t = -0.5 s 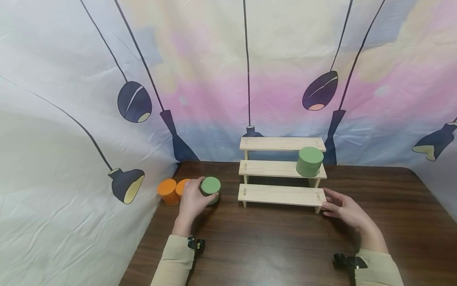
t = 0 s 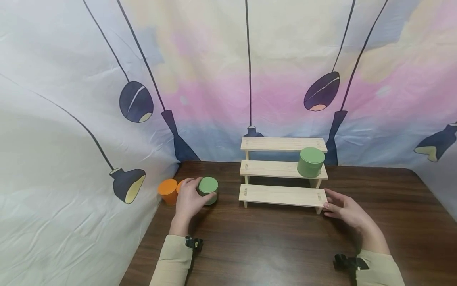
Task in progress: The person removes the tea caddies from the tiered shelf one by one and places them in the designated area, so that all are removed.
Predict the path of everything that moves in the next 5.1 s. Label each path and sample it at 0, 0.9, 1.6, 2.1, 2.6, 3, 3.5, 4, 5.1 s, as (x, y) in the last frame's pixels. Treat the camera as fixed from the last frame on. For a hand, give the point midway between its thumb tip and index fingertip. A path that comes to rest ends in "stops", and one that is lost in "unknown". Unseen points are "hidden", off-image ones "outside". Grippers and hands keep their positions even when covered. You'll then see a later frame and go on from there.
left hand: (202, 186) (203, 188) (200, 188) (199, 188) (209, 180) (247, 179) (288, 169) (299, 161) (307, 155)

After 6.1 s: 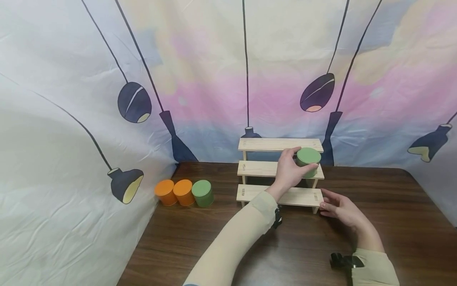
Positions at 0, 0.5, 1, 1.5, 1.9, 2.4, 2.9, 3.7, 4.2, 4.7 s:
green tea caddy: (308, 162) (308, 162) (307, 163) (306, 166) (303, 169) (297, 171) (287, 178) (243, 183) (222, 183) (224, 187)
left hand: (304, 156) (305, 155) (304, 156) (303, 159) (300, 163) (294, 167) (284, 175) (238, 177) (216, 179) (219, 182)

